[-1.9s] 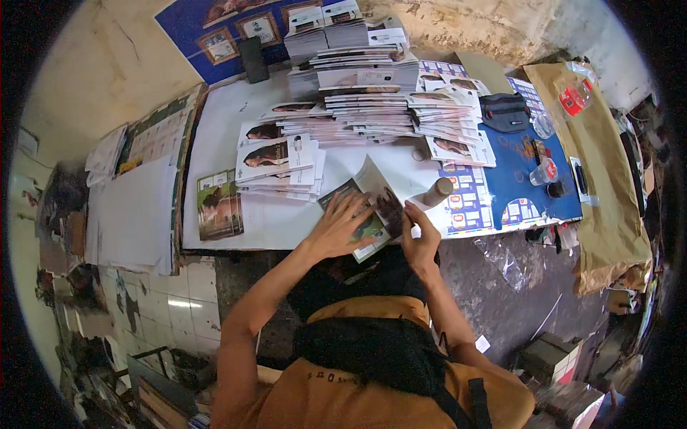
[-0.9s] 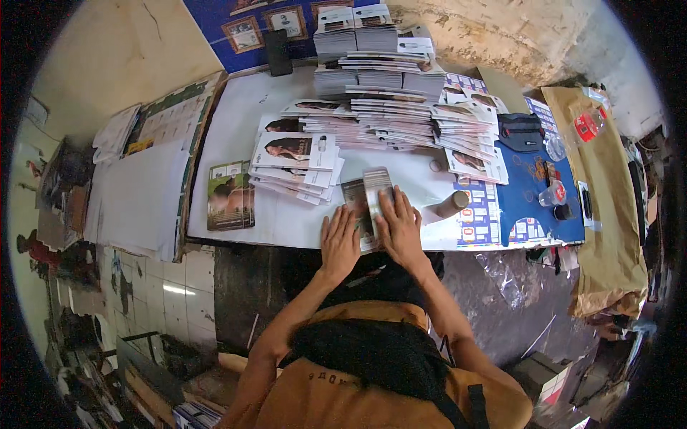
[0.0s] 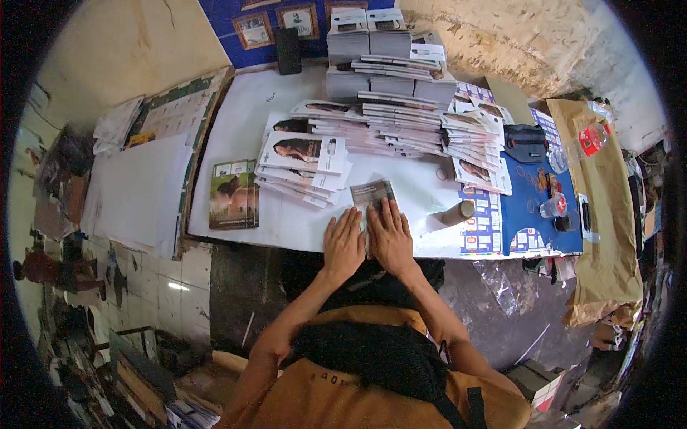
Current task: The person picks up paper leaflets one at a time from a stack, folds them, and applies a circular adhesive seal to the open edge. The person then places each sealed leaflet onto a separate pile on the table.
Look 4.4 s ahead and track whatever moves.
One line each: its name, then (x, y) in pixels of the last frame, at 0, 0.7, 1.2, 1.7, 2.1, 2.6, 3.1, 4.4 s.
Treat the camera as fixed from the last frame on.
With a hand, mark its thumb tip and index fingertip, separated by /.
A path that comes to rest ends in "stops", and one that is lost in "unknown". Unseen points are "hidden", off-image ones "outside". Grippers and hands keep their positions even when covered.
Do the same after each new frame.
brown cylindrical creasing tool: (458, 212) (458, 212) (458, 212) (458, 212) (425, 218) (395, 205) (463, 210) (479, 224)
printed photo leaflet: (375, 214) (378, 221) (377, 222) (380, 220) (380, 219) (381, 221) (366, 235) (306, 157)
left hand: (363, 230)/(358, 209) (366, 235)/(363, 214) (364, 232)/(362, 214) (364, 231)/(364, 214) (363, 231)/(363, 213) (365, 232)/(365, 214) (363, 244)/(386, 215) (247, 154)/(236, 138)
right hand: (374, 227)/(373, 204) (375, 232)/(379, 205) (382, 232)/(386, 209) (403, 239)/(419, 211) (424, 229)/(425, 203) (402, 205)/(391, 188) (464, 206)/(470, 200) (470, 217)/(490, 216)

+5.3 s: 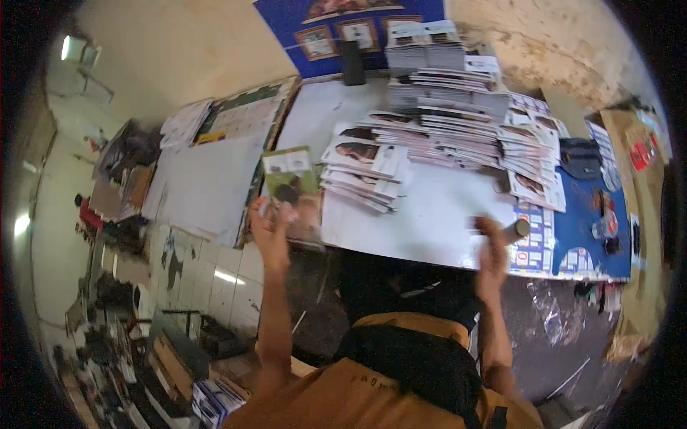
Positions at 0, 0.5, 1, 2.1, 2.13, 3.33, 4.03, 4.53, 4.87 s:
printed photo leaflet: (292, 196) (377, 244) (381, 253) (427, 240) (430, 239) (430, 218) (433, 220) (434, 220) (439, 222)
left hand: (287, 207)/(273, 196) (370, 252)/(380, 215) (378, 256)/(387, 220) (413, 262)/(439, 228) (416, 264)/(441, 230) (415, 230)/(414, 209) (423, 230)/(420, 209) (425, 233)/(424, 213) (424, 234)/(424, 215)
right hand: (474, 246)/(481, 218) (386, 291)/(392, 256) (390, 280)/(403, 262) (460, 231)/(462, 222) (460, 236)/(462, 228) (432, 232)/(439, 206) (434, 235)/(438, 211) (435, 236)/(440, 211) (503, 233)/(532, 221)

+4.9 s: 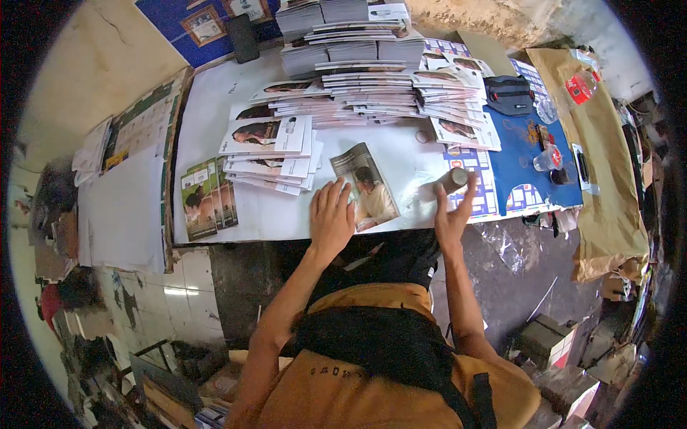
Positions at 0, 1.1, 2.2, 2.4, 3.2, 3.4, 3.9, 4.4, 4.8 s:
brown cylindrical creasing tool: (453, 180) (430, 188) (445, 173) stops
printed photo leaflet: (365, 187) (366, 185) (266, 131) stops
printed photo leaflet: (199, 204) (199, 204) (195, 206) (192, 213) (325, 236) (329, 244) (330, 217) (373, 199) (367, 185)
left hand: (351, 203)/(347, 183) (365, 209)/(387, 177) (205, 200)/(181, 207) (195, 214)/(181, 217) (325, 241)/(320, 205) (323, 247)/(319, 210) (323, 234)/(318, 180) (364, 251)/(376, 196) (372, 218)/(367, 184)
right hand: (439, 186)/(469, 168) (428, 196)/(432, 178) (436, 171)/(464, 161) (432, 171)/(465, 158) (338, 277)/(342, 236) (336, 269)/(342, 237) (373, 201)/(362, 189) (404, 201)/(403, 194) (385, 212)/(374, 193)

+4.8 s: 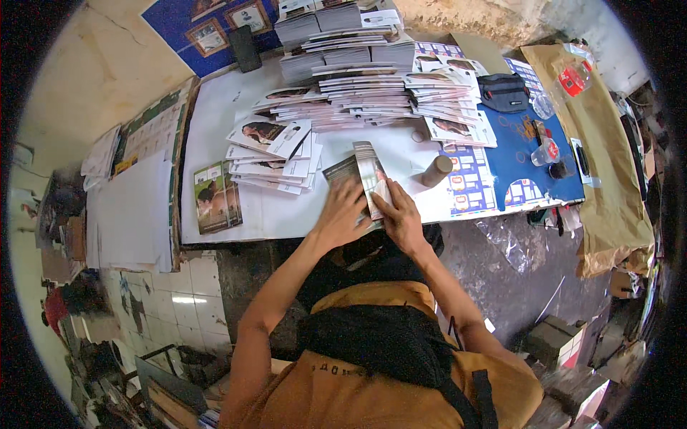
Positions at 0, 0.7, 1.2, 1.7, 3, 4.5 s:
brown cylindrical creasing tool: (437, 171) (437, 171) (437, 171) (437, 171) (437, 171) (448, 159)
printed photo leaflet: (366, 184) (357, 186) (356, 188) (356, 188) (357, 188) (354, 202)
left hand: (372, 217)/(367, 184) (348, 202)/(333, 178) (352, 206)/(340, 182) (352, 207)/(339, 183) (352, 208)/(343, 185) (363, 218)/(372, 183)
right hand: (385, 211)/(373, 192) (372, 221)/(360, 208) (368, 227)/(360, 211) (367, 233)/(358, 212) (374, 232)/(368, 210) (443, 159)/(444, 153)

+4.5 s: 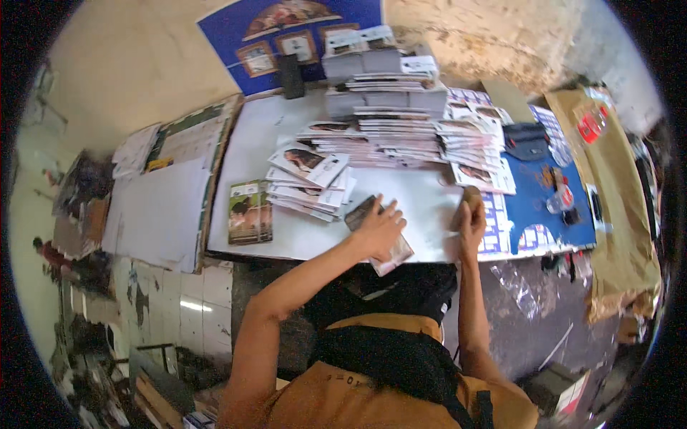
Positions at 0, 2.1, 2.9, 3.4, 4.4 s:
brown cylindrical creasing tool: (469, 203) (458, 212) stops
printed photo leaflet: (246, 212) (250, 213) (333, 268) (337, 270) (383, 224)
left hand: (385, 251)/(398, 219) (238, 221)/(236, 213) (329, 262)/(327, 236) (334, 261)/(328, 236) (370, 246)/(355, 206)
right hand: (464, 202)/(466, 197) (411, 213)/(412, 187) (341, 289)/(349, 266) (343, 288)/(353, 269) (403, 237)/(406, 238)

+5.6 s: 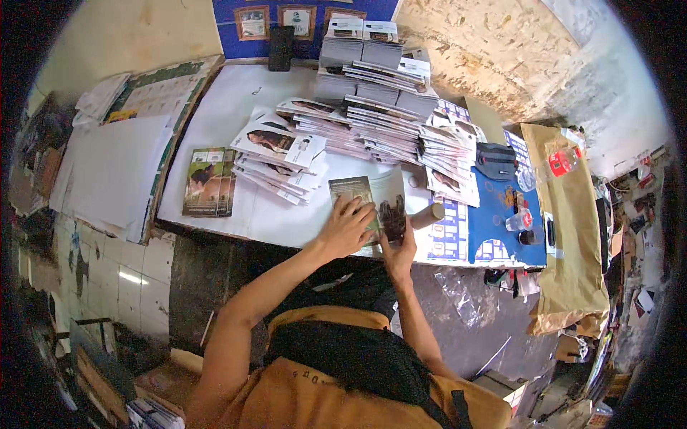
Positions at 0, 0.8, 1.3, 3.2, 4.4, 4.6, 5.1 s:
brown cylindrical creasing tool: (427, 216) (427, 216) (427, 216) (373, 222) (443, 220) (442, 224) (441, 229)
printed photo leaflet: (370, 208) (350, 212) (351, 212) (345, 211) (344, 219) (341, 163) (279, 141)
left hand: (371, 230)/(372, 207) (335, 225)/(330, 204) (341, 229)/(335, 204) (338, 231)/(333, 209) (341, 221)/(357, 210) (331, 179)/(350, 171) (259, 177)/(262, 148)
right hand: (384, 233)/(395, 209) (367, 243)/(361, 216) (350, 252)/(359, 219) (377, 232)/(368, 210) (436, 218)/(446, 210) (434, 221)/(445, 212) (424, 227)/(441, 218)

